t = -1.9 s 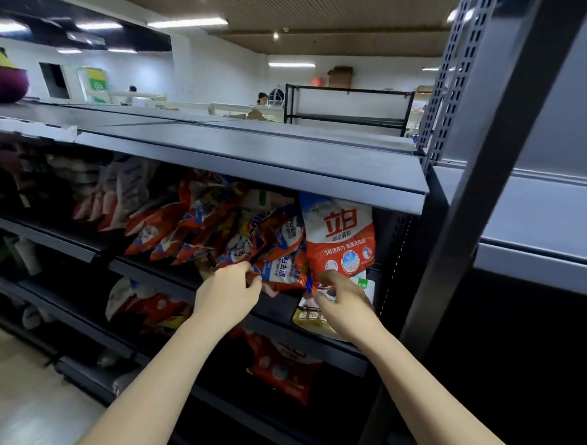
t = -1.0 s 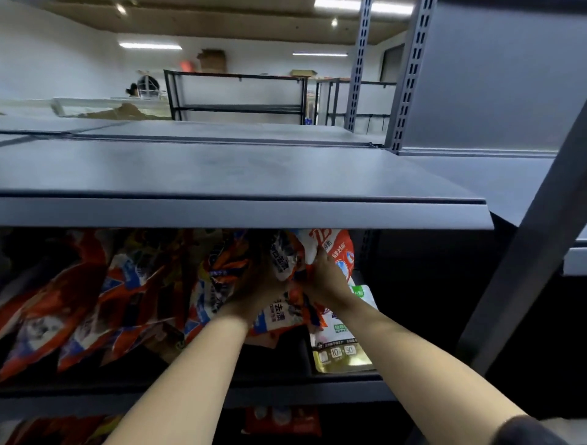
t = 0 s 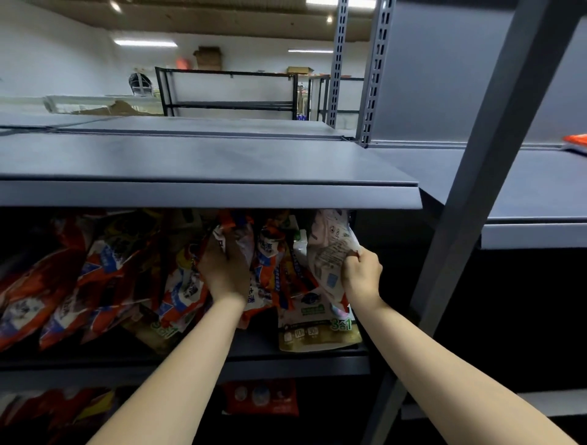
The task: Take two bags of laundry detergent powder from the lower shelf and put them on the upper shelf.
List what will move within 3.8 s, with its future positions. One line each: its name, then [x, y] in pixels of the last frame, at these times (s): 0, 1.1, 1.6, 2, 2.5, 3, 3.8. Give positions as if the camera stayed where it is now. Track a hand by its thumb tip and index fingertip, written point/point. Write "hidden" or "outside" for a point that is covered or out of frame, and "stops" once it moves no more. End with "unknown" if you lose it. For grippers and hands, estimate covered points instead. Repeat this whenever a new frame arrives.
red, white and blue Liby detergent bag: [330, 257] [455, 385] outside outside outside outside outside
orange Tide detergent bag: [236, 243] [280, 322] outside outside outside outside outside
left hand: [223, 233]/[220, 228] [235, 355]/[270, 344] outside outside outside outside outside
right hand: [356, 264]/[345, 267] [537, 423]/[488, 430] outside unknown

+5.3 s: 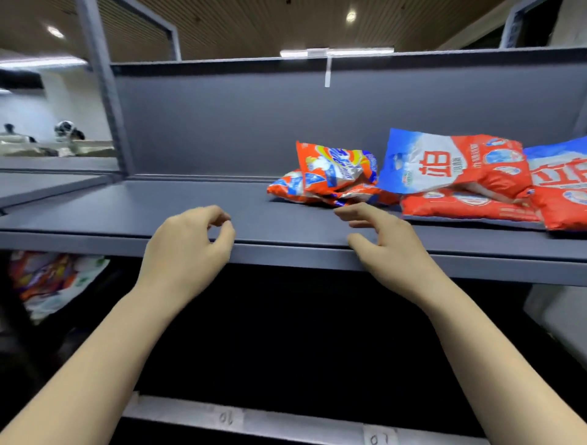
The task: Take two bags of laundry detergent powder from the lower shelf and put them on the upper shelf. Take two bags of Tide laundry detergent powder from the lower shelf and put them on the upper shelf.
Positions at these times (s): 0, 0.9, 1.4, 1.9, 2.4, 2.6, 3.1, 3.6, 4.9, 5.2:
orange Tide detergent bag: [38, 256] [38, 256] [38, 256] [38, 256] [38, 256] [37, 256] [58, 253] [42, 254] outside outside
left hand: [225, 221]/[230, 219] outside outside outside outside outside outside outside outside outside
right hand: [350, 234]/[330, 210] outside outside outside outside/[4, 268] outside/[20, 267] [10, 257]/[47, 252] [11, 265]/[22, 251] outside outside

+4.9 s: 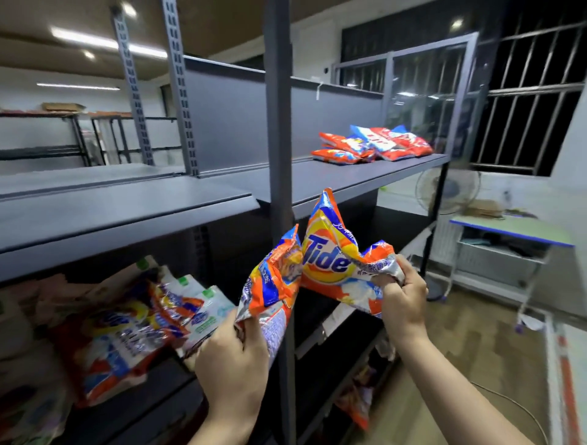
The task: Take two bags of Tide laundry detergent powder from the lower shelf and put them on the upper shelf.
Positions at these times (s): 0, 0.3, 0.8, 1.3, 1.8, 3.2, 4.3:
orange Tide detergent bag: [272, 294] [348, 236] [385, 145] [348, 113] [337, 111] [328, 142] [325, 141]
orange Tide detergent bag: [344, 259] [402, 222] [448, 169] [424, 145] [405, 133] [344, 132] [338, 128]
left hand: [254, 311]/[259, 326] [341, 243]/[341, 270] [394, 139]/[389, 160] [360, 111]/[354, 121] [348, 114]/[342, 116] [355, 141]/[346, 139] [385, 255]/[374, 253]
right hand: [374, 277]/[370, 268] [435, 236]/[429, 226] [485, 169]/[478, 165] [454, 148]/[451, 143] [430, 134]/[427, 125] [373, 146]/[365, 139] [401, 232]/[383, 222]

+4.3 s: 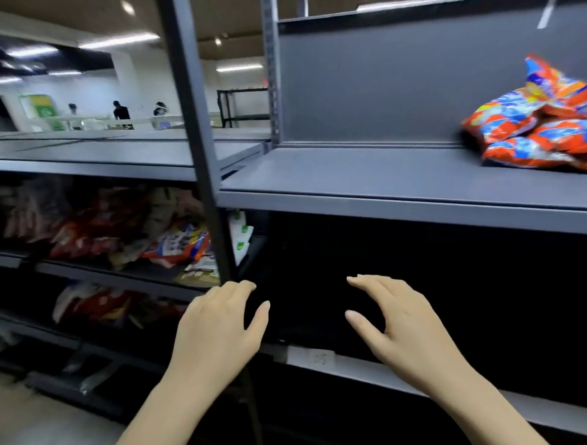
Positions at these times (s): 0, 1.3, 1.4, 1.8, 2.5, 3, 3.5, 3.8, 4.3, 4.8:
orange Tide detergent bag: [174, 244] [174, 244] [174, 244] [179, 234] [172, 229] [143, 216] [119, 218] [96, 229] [61, 237] [199, 172]
orange Tide detergent bag: [201, 244] [201, 244] [201, 244] [201, 233] [205, 237] [188, 229] [173, 239] [154, 253] [147, 295] [350, 304]
left hand: [265, 311]/[254, 296] [134, 251]/[132, 246] [147, 249]/[143, 243] [179, 255]/[181, 230] [165, 239]/[167, 231] [123, 217]/[126, 207] [99, 229]/[106, 223] [73, 241]/[83, 233] [30, 241]/[64, 246] [160, 171]/[202, 175]
right hand: [348, 311]/[345, 275] [176, 260]/[184, 247] [178, 256]/[189, 244] [193, 250]/[208, 238] [201, 249]/[212, 246] [193, 228]/[195, 227] [179, 222]/[175, 210] [151, 227]/[154, 225] [117, 269]/[119, 265] [347, 262]/[345, 239]

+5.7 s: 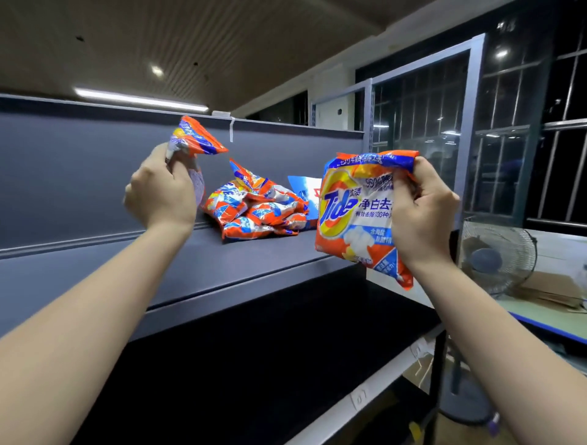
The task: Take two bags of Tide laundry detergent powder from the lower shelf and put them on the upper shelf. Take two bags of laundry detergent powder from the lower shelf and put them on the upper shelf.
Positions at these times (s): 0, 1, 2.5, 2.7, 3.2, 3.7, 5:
orange Tide detergent bag: [190, 158] [202, 218] stops
orange Tide detergent bag: [365, 216] [285, 211] [280, 212] stops
left hand: [166, 157]/[169, 148] [241, 198]/[239, 211] outside outside unknown
right hand: [401, 169]/[388, 166] [259, 212]/[262, 208] [237, 383]/[220, 346] outside/[125, 430] unknown

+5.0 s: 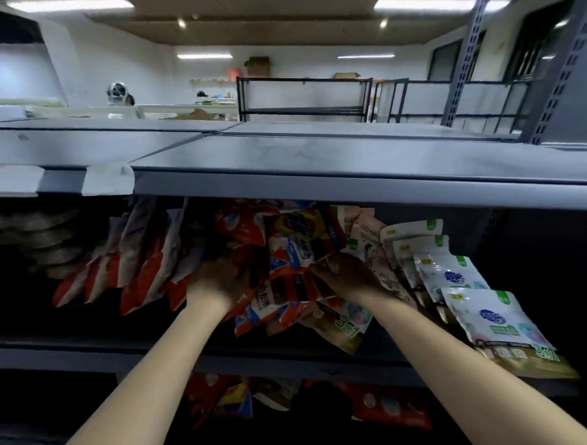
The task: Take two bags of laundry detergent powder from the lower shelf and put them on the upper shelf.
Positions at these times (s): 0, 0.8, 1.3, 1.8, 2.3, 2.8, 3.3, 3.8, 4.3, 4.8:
small red, white and blue Liby detergent bag: [242, 227] [266, 231] [284, 234] [370, 257] [515, 340] outside hidden outside outside outside
orange Tide detergent bag: [303, 239] [363, 251] [412, 262] outside outside hidden hidden hidden outside outside

